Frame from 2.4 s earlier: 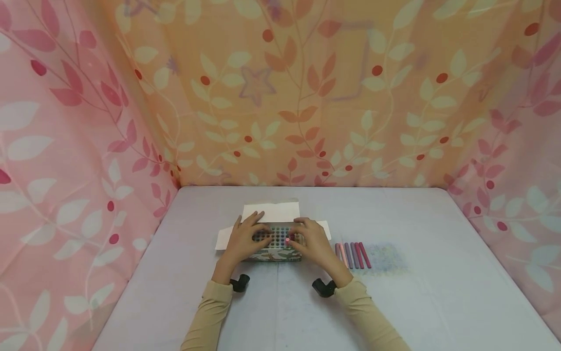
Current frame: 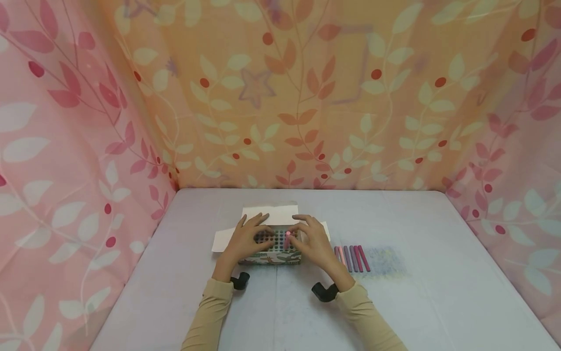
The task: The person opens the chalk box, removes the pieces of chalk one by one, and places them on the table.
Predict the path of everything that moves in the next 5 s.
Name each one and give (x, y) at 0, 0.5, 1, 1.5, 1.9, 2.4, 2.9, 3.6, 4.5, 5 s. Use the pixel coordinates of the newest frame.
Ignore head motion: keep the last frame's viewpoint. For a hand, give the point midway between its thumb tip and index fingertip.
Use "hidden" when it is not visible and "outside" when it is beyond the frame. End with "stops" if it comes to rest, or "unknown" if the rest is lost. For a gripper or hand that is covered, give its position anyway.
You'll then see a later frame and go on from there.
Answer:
bright pink chalk stick: (288, 240) (294, 237) (313, 234) (332, 232) (346, 231) (361, 238) (370, 247) (372, 255) stops
right hand: (287, 236) (295, 232) (315, 230) (335, 227) (350, 226) (363, 231) (372, 240) (371, 243) (369, 249) (365, 239)

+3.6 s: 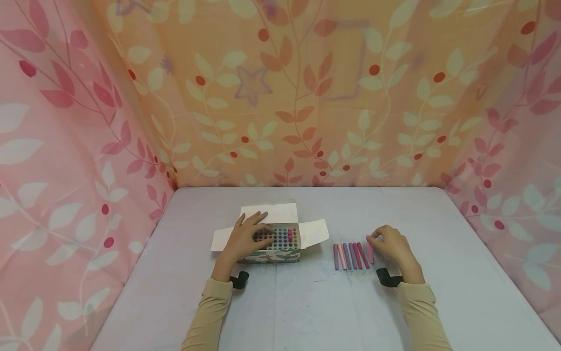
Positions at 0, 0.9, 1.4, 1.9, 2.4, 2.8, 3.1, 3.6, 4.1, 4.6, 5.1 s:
right hand: (370, 240) (368, 247) (364, 237) (345, 231) (322, 228) (305, 232) (296, 231) (292, 230) (290, 231) (289, 232) (290, 226)

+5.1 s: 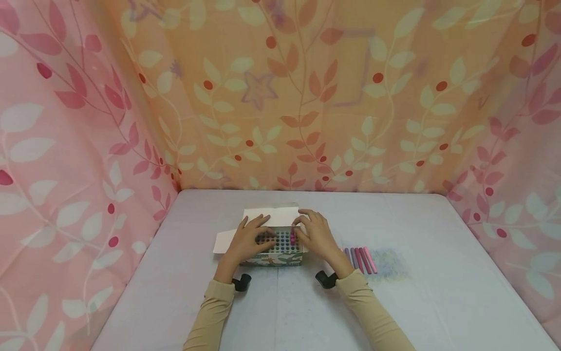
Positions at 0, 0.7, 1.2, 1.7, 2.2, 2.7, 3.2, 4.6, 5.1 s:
mauve chalk stick: (294, 231) (298, 229) (310, 229) (328, 230) (338, 229) (350, 231) (363, 235) (381, 259) (378, 259)
right hand: (293, 229) (301, 225) (313, 224) (331, 225) (343, 224) (354, 227) (367, 230) (379, 250) (377, 252)

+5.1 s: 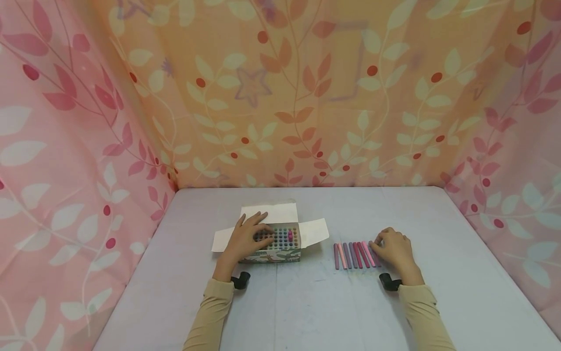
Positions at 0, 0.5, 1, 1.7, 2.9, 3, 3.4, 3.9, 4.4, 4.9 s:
right hand: (374, 247) (375, 242) (360, 234) (334, 225) (295, 232) (293, 233) stops

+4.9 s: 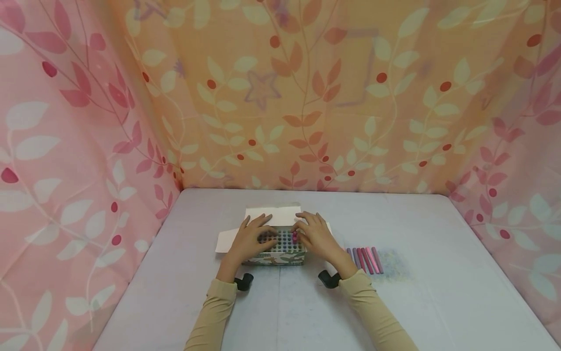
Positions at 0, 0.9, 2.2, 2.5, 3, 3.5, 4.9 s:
magenta chalk stick: (295, 236) (298, 235) (306, 225) (314, 225) (331, 234) (350, 236) (384, 253)
right hand: (294, 235) (296, 233) (310, 215) (318, 217) (333, 223) (350, 225) (383, 240)

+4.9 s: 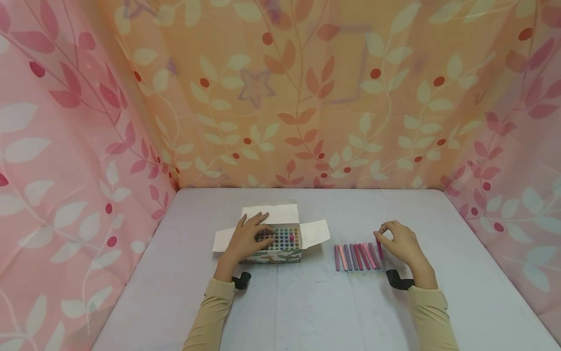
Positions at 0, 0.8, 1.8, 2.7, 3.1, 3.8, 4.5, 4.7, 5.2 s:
right hand: (379, 236) (379, 245) (379, 240) (348, 230) (332, 224) (295, 236) (291, 240) unknown

